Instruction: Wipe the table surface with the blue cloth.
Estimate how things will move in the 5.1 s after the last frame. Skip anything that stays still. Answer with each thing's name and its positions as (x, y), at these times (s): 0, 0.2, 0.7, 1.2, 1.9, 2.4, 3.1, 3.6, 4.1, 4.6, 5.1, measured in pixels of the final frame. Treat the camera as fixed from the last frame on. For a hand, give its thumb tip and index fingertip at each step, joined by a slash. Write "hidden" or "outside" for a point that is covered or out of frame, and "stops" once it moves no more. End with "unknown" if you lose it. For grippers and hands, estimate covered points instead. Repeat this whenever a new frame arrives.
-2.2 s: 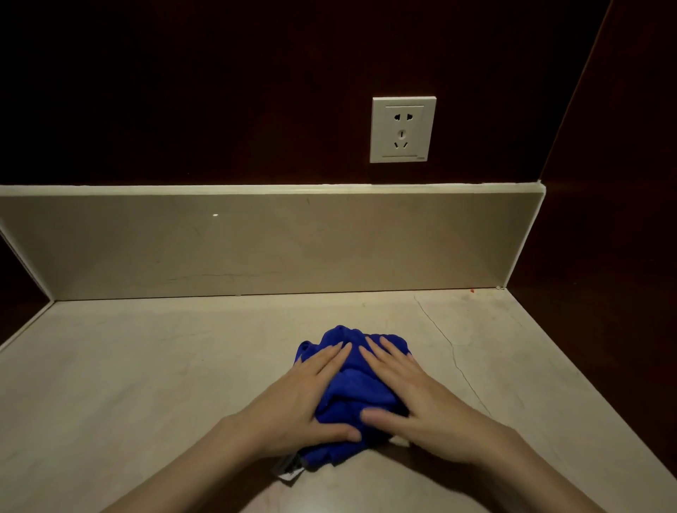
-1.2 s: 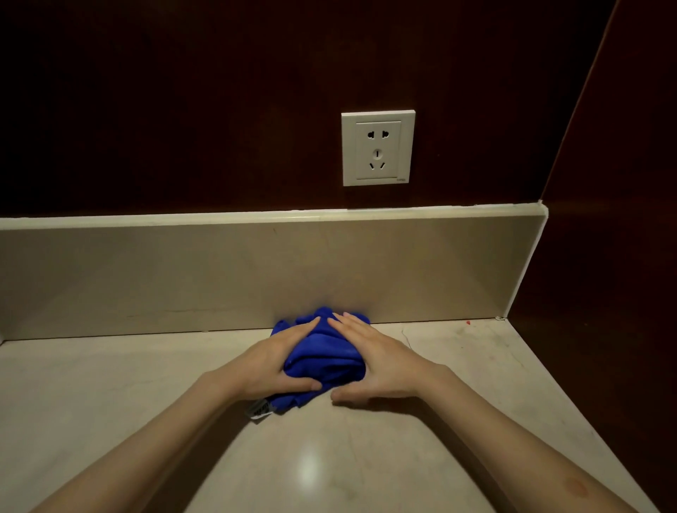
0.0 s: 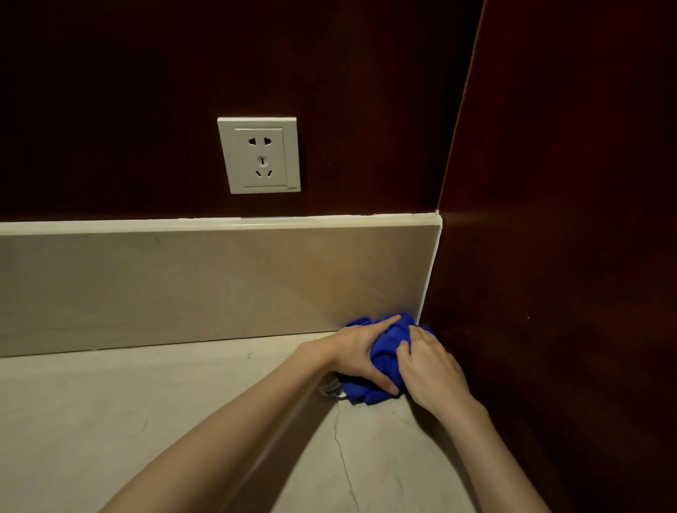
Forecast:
blue cloth: (385, 358) (391, 359) (413, 428) outside outside outside outside outside outside outside outside
left hand: (397, 388)/(401, 313) (400, 394)/(411, 318) (419, 475)/(444, 377) outside/(492, 489) outside outside outside outside outside outside outside
right hand: (403, 337)/(411, 317) (408, 345)/(417, 323) (436, 419)/(451, 383) outside/(501, 510) outside outside outside unknown

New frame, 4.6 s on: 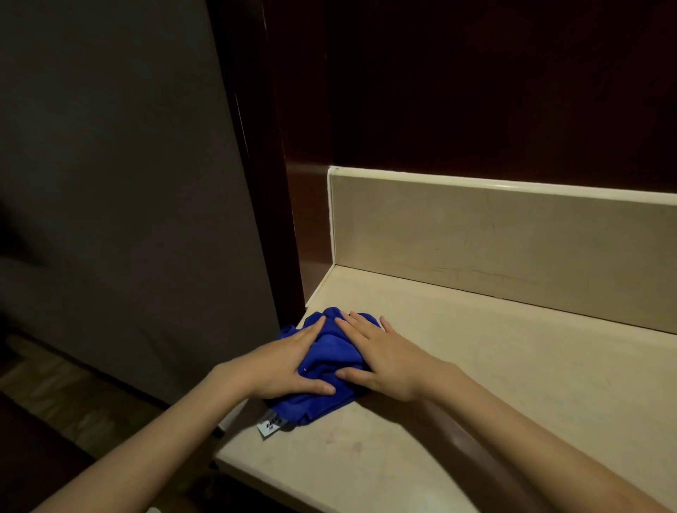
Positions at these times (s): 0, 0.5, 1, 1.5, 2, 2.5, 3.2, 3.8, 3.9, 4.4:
blue cloth: (324, 363) (360, 308) (372, 295) (473, 321) (618, 353) outside outside outside outside outside
left hand: (343, 387)/(335, 309) (379, 322)/(358, 273) (387, 312)/(377, 262) (488, 343)/(483, 280) (638, 386)/(627, 309) outside outside outside outside outside
right hand: (336, 365)/(335, 310) (369, 306)/(364, 268) (383, 295)/(386, 259) (489, 323)/(497, 281) (656, 362)/(661, 314) outside outside outside outside outside

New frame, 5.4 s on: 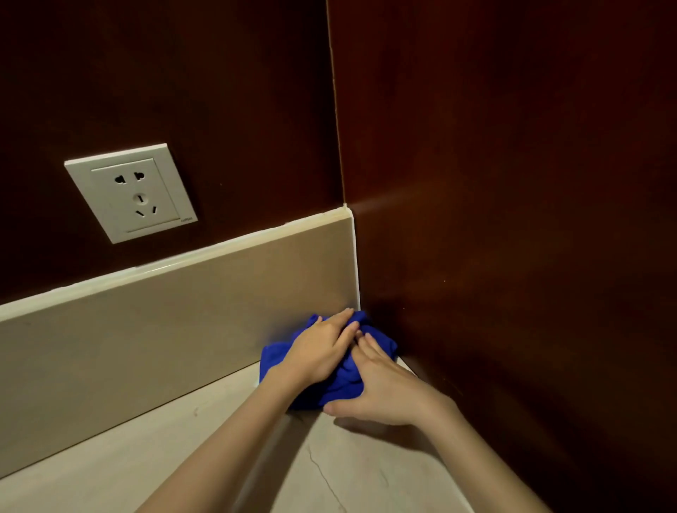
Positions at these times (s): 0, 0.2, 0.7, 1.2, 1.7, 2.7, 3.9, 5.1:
blue cloth: (333, 370) (332, 373) (337, 371) (347, 391) (374, 465) outside (398, 486) outside
left hand: (357, 322)/(356, 308) (368, 322)/(359, 312) (377, 318)/(369, 316) (388, 339)/(387, 333) (433, 407)/(436, 386) outside (385, 512)/(395, 418) outside/(198, 460)
right hand: (322, 404)/(349, 322) (321, 408)/(346, 321) (339, 429)/(365, 341) (351, 467)/(379, 366) outside/(420, 442) outside outside/(402, 436) outside/(182, 486)

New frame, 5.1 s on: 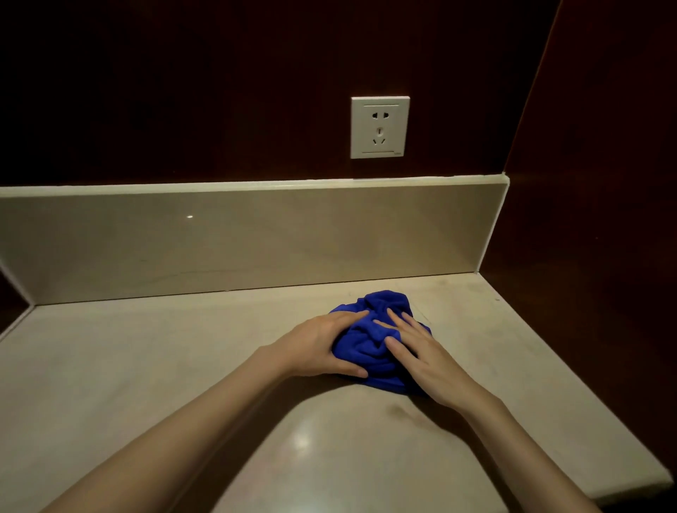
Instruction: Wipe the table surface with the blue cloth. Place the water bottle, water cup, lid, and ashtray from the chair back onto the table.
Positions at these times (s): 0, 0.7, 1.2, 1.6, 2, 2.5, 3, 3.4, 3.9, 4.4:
blue cloth: (372, 341) (152, 454) outside outside outside hidden hidden hidden outside outside
left hand: (368, 371)/(371, 309) outside/(163, 401) outside/(23, 460) outside/(62, 459) outside unknown
right hand: (384, 336)/(374, 312) (165, 463)/(152, 415) outside/(39, 462) outside/(62, 472) outside unknown

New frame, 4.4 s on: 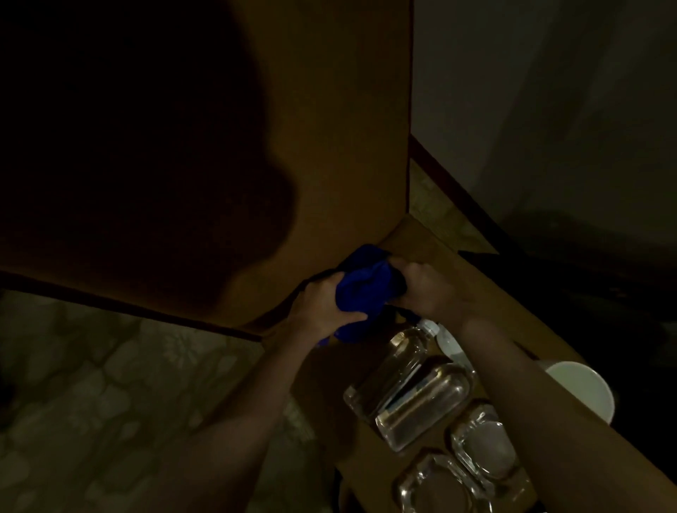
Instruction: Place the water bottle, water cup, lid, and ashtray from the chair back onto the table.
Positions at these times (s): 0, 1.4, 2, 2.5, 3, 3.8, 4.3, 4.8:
blue cloth: (366, 291) (435, 403) stops
clear water bottle with white cap: (388, 371) (390, 366) (393, 366) outside hidden hidden hidden hidden
clear water bottle with white cap: (425, 407) (428, 397) (439, 403) outside hidden hidden hidden hidden
left hand: (367, 315)/(352, 279) (410, 376)/(394, 349) (410, 384)/(404, 348) outside unknown
right hand: (385, 303)/(381, 263) (417, 387)/(432, 397) (417, 396)/(450, 391) outside unknown

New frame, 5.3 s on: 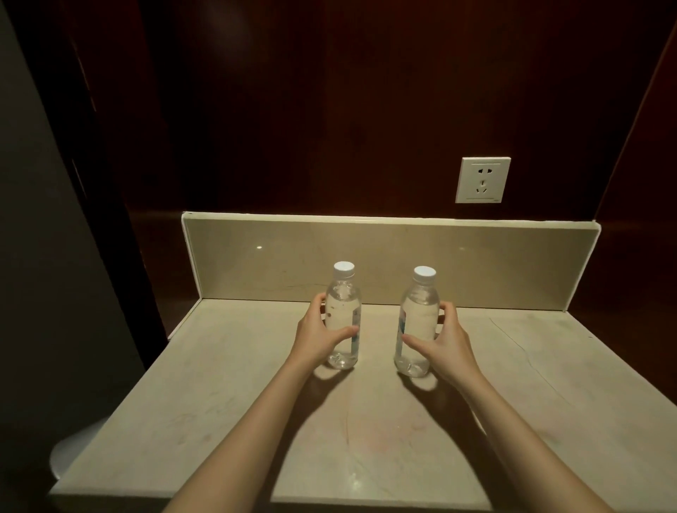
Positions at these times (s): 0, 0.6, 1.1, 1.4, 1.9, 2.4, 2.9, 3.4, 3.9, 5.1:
left hand: (358, 331)/(337, 301) (346, 351)/(331, 320) (237, 394)/(242, 368) (71, 452)/(87, 411) outside outside outside outside outside outside
right hand: (400, 337)/(428, 309) (406, 358)/(425, 339) (324, 379)/(335, 357) (124, 432)/(151, 393) outside outside outside outside outside outside

